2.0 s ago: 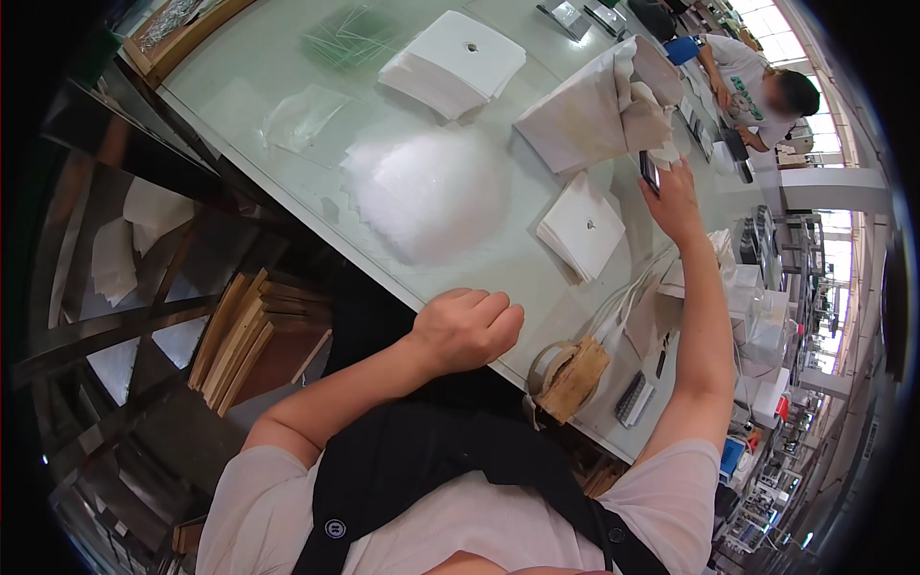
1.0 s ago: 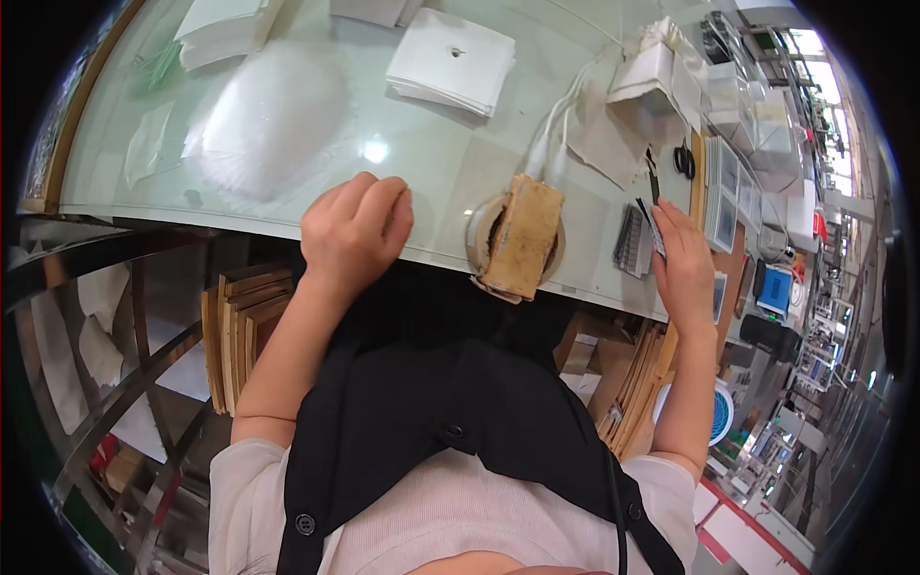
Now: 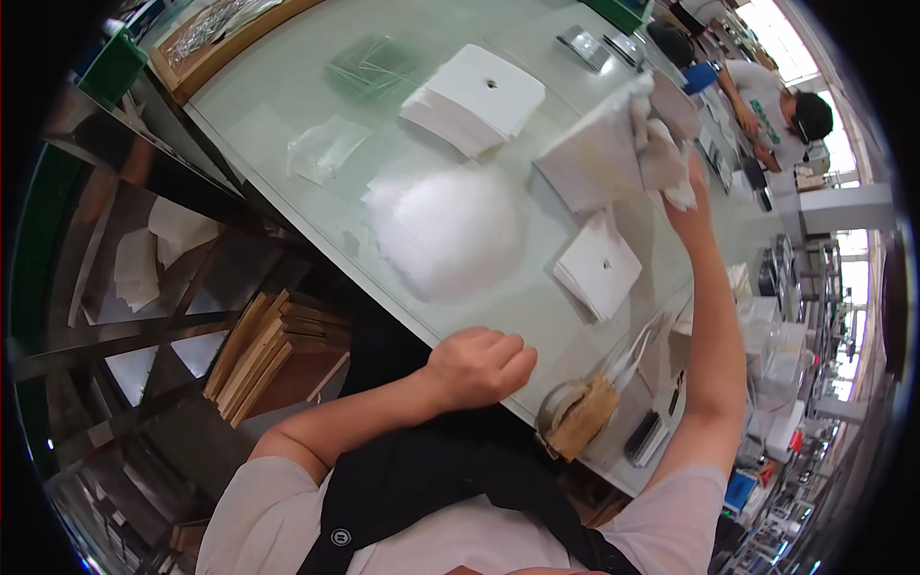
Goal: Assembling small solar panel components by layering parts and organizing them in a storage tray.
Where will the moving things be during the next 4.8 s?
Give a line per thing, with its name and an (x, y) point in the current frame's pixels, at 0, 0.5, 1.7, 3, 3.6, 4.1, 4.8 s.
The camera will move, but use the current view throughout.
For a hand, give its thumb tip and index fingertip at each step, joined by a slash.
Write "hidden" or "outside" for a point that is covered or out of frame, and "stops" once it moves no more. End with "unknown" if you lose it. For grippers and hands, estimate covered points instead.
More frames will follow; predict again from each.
striped solar cell with white strip: (584, 47) (574, 47) hidden (661, 380) (651, 436) stops
left hand: (514, 353)/(507, 362) (513, 366)/(510, 367) (513, 355)/(504, 366) (515, 346)/(513, 350) (507, 341)/(507, 345) (507, 339)/(505, 341) (504, 337)/(504, 338)
right hand: (655, 178)/(666, 153) (578, 65)/(599, 32) (648, 218)/(674, 166) (672, 389)/(672, 350) (640, 449)/(668, 412) (619, 458)/(674, 415) (649, 419)/(677, 384)

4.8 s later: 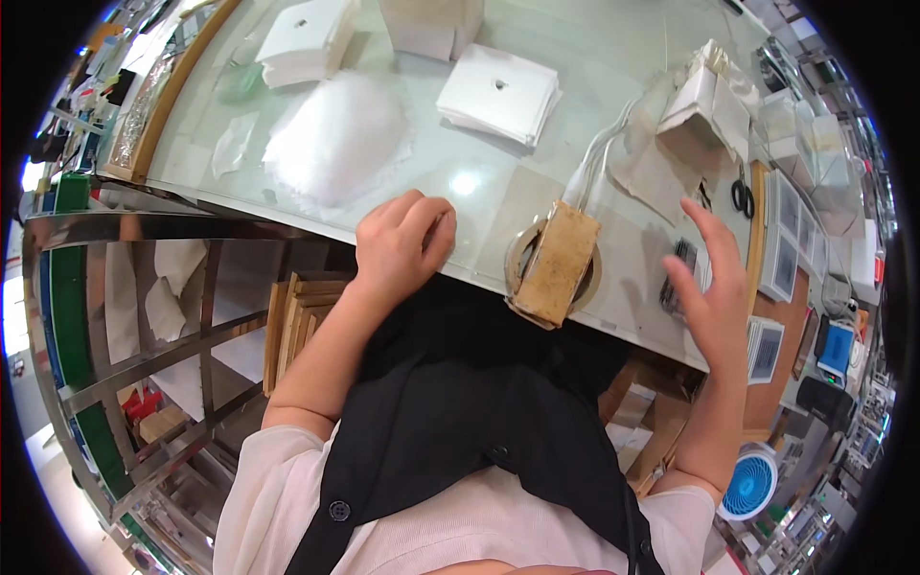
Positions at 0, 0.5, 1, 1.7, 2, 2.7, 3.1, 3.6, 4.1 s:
clear glass pane: hidden hidden hidden hidden (593, 294) hidden hidden (565, 278) (561, 273)
translucent film sheet: hidden hidden hidden hidden hidden (535, 306) (564, 320) (561, 276) (560, 272)
left hand: (445, 213)/(443, 214) (463, 222)/(451, 224) (465, 221)/(450, 223) (456, 229)/(450, 224) (401, 165)/(392, 139) (478, 300)/(469, 255) (517, 352)/(523, 343) (511, 302)/(519, 289) (509, 313)/(518, 291)
right hand: (673, 261)/(694, 203) (741, 132)/(748, 115) (761, 138)/(762, 120) (750, 230)/(744, 217) (615, 262)/(616, 246) (606, 316)/(558, 251) (620, 288)/(610, 267) (608, 255)/(607, 234) (604, 254)/(610, 232)

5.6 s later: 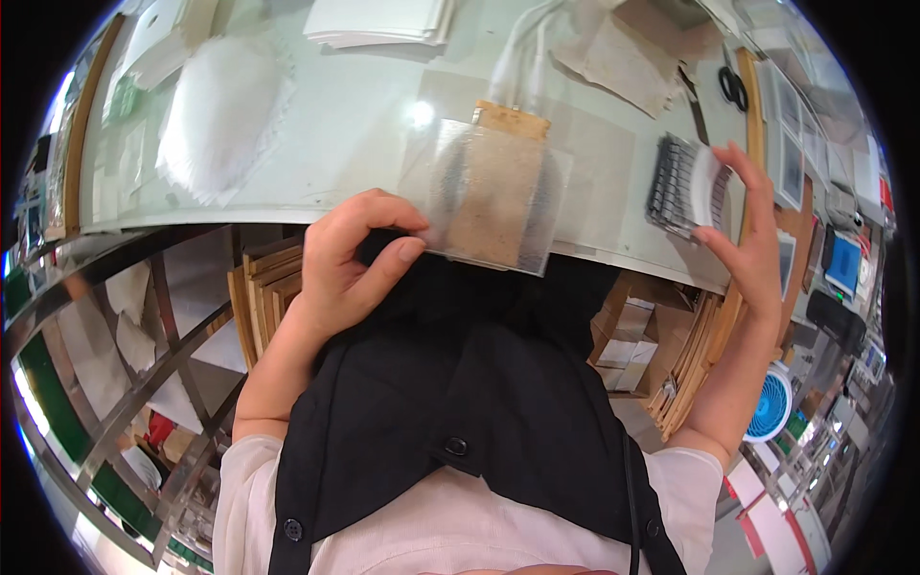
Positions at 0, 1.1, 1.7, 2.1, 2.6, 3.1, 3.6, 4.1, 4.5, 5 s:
striped solar cell with white strip: (696, 188) (513, 199) (512, 198) (512, 196) (510, 197) (476, 199) (476, 199) (476, 199) (476, 199) hidden
white backing sheet with hole: (379, 14) (379, 14) (379, 14) (379, 14) (379, 14) (379, 14) outside (313, 132) (455, 249) (509, 198)
left hand: (422, 240)/(419, 220) (446, 242)/(437, 228) (444, 245)/(437, 232) (444, 242)/(437, 230) (448, 240)/(439, 228) (397, 232)/(385, 218) (375, 219)/(371, 222) (269, 210)/(208, 168) (336, 254)/(326, 234) (437, 247)/(401, 194)
right hand: (699, 239)/(734, 153) (589, 162)/(586, 126) (591, 159)/(588, 136) (592, 157)/(591, 146) (597, 159)/(590, 139) (512, 6)/outside outside (533, 45)/(523, 15) (634, 224)/(641, 198) (604, 161)/(601, 127)

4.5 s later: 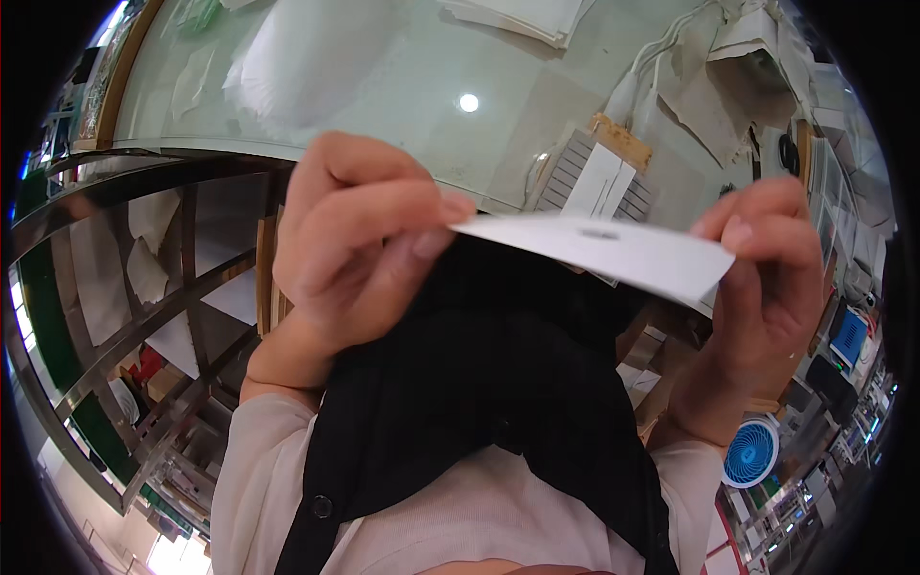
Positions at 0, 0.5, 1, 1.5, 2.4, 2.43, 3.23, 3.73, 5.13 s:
striped solar cell with white strip: (597, 181) hidden hidden hidden (608, 214) (608, 215) (591, 203) (580, 211) (807, 328)
clear glass pane: hidden hidden hidden hidden (607, 214) (607, 215) (591, 203) (579, 211) (807, 328)
white backing sheet with hole: (597, 244) (603, 208) (593, 203) (591, 204) hidden hidden hidden hidden hidden
left hand: (449, 222)/(455, 198) (523, 237)/(497, 179) (517, 237)/(491, 185) (511, 241)/(532, 219) (515, 254)/(531, 186) (514, 254)/(531, 188) (505, 233)/(518, 191) (513, 224)/(511, 170) (512, 257)/(520, 194)
right hand: (723, 257)/(731, 238) (681, 194)/(681, 163) (667, 188)/(670, 157) (665, 191)/(661, 179) (694, 228)/(670, 198) (693, 228)/(669, 199) (662, 220)/(648, 185) (643, 218)/(658, 169) (825, 291)/(830, 285)

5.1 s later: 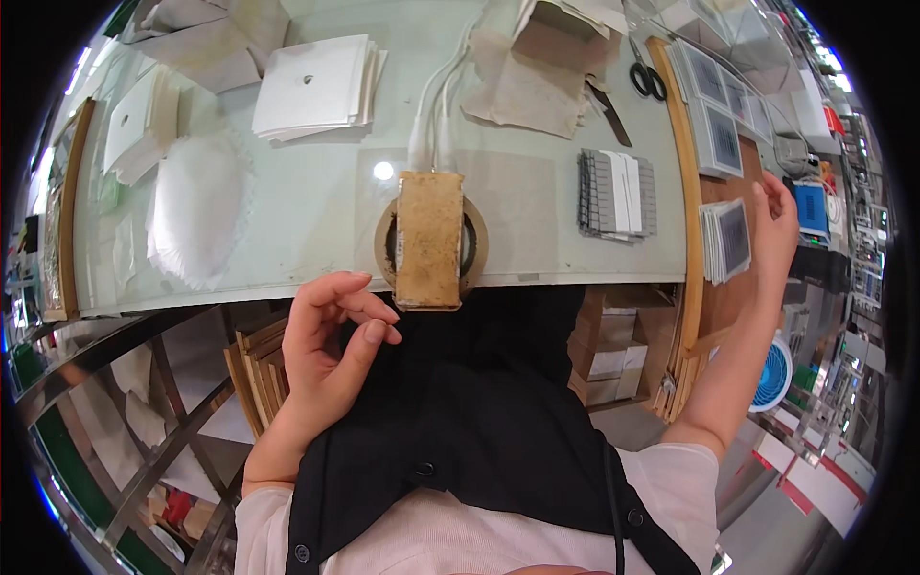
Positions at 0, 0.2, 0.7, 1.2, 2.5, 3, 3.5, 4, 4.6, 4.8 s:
clear glass pane: hidden hidden hidden hidden (461, 243) (403, 255) (430, 249) (449, 245) (439, 241) (439, 244)
translucent film sheet: hidden hidden hidden hidden hidden (261, 285) (425, 304) (440, 241) stops
left hand: (380, 327)/(362, 276) (379, 327)/(365, 283) (357, 318)/(351, 294) (350, 313)/(344, 291) (244, 223)/(236, 217) (253, 291)/(243, 284) (368, 349)/(371, 344) (396, 294)/(394, 282) (394, 301)/(393, 284) (389, 302)/(387, 287)
right hand: (748, 183)/(752, 173) (642, 97)/(645, 72) outside outside (486, 198)/(483, 178) (446, 233)/(470, 163) (447, 268)/(444, 263) (481, 184)/(470, 164) (480, 191)/(473, 164) (481, 201)/(477, 170)

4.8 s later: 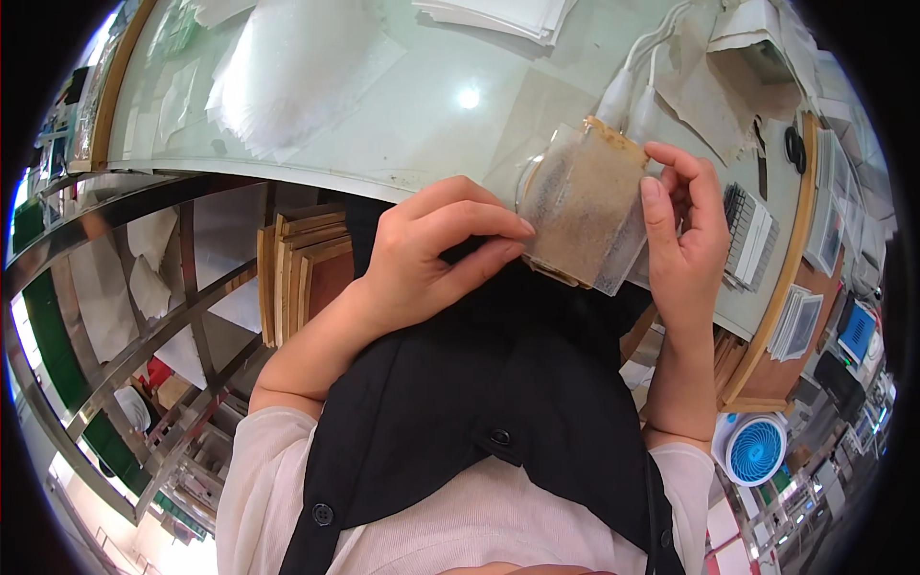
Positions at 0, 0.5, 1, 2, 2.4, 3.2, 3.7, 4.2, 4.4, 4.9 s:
striped solar cell with white strip: (749, 237) (749, 237) (749, 239) (623, 220) (573, 213) (588, 212) stops
clear glass pane: (586, 208) (577, 209) (584, 209) (557, 205) hidden hidden hidden hidden hidden hidden
translucent film sheet: (586, 207) (577, 208) (584, 207) (558, 203) hidden hidden hidden hidden hidden hidden
left hand: (508, 246)/(520, 230) (491, 232)/(504, 218) (512, 257)/(553, 254) (488, 222)/(496, 196) (502, 237)/(511, 213) (512, 241)/(512, 225) (512, 240)/(513, 223) (518, 236)/(514, 223) (518, 237)/(516, 222) (474, 228)/(460, 191)
right hand: (647, 187)/(653, 154) (730, 285)/(781, 209) (738, 272)/(776, 210) (609, 273)/(682, 154) (624, 221)/(676, 134) (660, 191)/(658, 161) (665, 189)/(658, 153) (664, 191)/(657, 155) (665, 191)/(657, 155) (713, 121)/(700, 80)

